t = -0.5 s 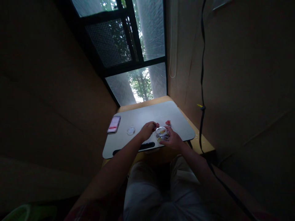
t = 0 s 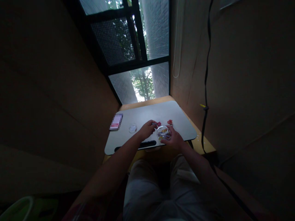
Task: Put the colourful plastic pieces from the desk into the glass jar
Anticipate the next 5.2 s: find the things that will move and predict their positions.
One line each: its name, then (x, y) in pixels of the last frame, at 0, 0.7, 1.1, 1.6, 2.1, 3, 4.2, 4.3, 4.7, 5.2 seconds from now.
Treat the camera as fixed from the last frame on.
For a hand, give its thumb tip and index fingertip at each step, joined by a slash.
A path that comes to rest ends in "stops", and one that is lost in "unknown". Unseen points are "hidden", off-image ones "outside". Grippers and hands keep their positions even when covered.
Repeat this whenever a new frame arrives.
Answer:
left hand: (157, 125)/(157, 126) (159, 127)/(163, 128) (160, 128)/(163, 128) (161, 128)/(161, 128) (162, 126)/(162, 127) (161, 125)/(160, 128) (161, 128)/(159, 128) (162, 128)/(160, 128) (156, 124)/(159, 126) (146, 130)/(145, 124)

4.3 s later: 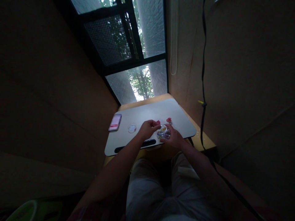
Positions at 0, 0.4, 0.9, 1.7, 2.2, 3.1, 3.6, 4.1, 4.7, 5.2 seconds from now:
bunch of green plastic pieces: hidden hidden hidden hidden hidden hidden (150, 136) (149, 137) (149, 138) (159, 125)
left hand: (161, 126)/(158, 127) (154, 123)/(158, 124) (145, 130)/(144, 124) (153, 127)/(150, 121) (150, 125)/(149, 124) (153, 129)/(150, 130) (151, 132)/(150, 133) (152, 134)/(150, 133) (149, 136)/(147, 137) (160, 123)/(159, 126)

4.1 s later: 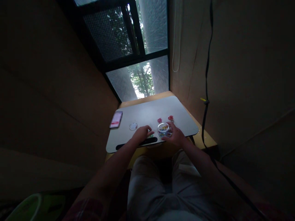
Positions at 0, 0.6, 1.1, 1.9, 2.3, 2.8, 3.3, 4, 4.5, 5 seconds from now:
bunch of green plastic pieces: (151, 135) (150, 135) (161, 123) (162, 127) hidden hidden hidden hidden hidden hidden
left hand: (153, 132)/(151, 130) (150, 133)/(149, 134) (162, 121)/(161, 124) (162, 123)/(161, 125) (162, 121)/(161, 126) (162, 121)/(160, 125) (161, 124)/(160, 126) (163, 125)/(161, 127) stops

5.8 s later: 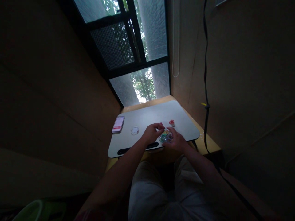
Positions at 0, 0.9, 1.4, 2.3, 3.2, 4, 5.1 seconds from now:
bunch of green plastic pieces: hidden (155, 126) (155, 124) hidden (163, 130) (165, 133) (164, 135)
left hand: (164, 130)/(164, 129) (154, 116)/(157, 120) (158, 125)/(157, 118) (163, 127)/(162, 131) (162, 128)/(163, 128) (163, 131)/(165, 131) (165, 128)/(164, 132)

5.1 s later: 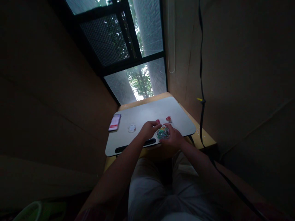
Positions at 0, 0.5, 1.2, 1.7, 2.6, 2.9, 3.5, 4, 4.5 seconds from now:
left hand: (162, 125)/(161, 128) (159, 124)/(162, 125) (161, 128)/(159, 128) (159, 126)/(158, 126) (149, 132)/(154, 126) (144, 130)/(145, 124) (139, 119)/(145, 118) (146, 114)/(157, 113) (154, 126)/(151, 121)

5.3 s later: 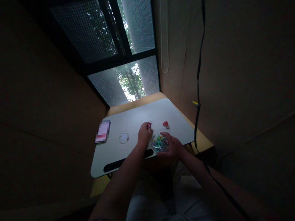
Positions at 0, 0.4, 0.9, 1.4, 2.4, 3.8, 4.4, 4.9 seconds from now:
small clear glass jar: (160, 143) (158, 141) (152, 136) stops
bunch of pink plastic pieces: (149, 126) (141, 130) (136, 136) (135, 137) (145, 137) (147, 134) stops
bunch of green plastic pieces: (159, 142) (157, 140) (151, 136) stops
left hand: (150, 126)/(152, 125) (142, 127)/(143, 126) (137, 131)/(137, 131) (134, 132)/(133, 131) (147, 134)/(149, 133) (146, 135)/(148, 131) (150, 135)/(149, 131) (149, 135)/(150, 129)
right hand: (158, 155)/(161, 134) (157, 151)/(160, 133) (150, 146)/(154, 129) stops

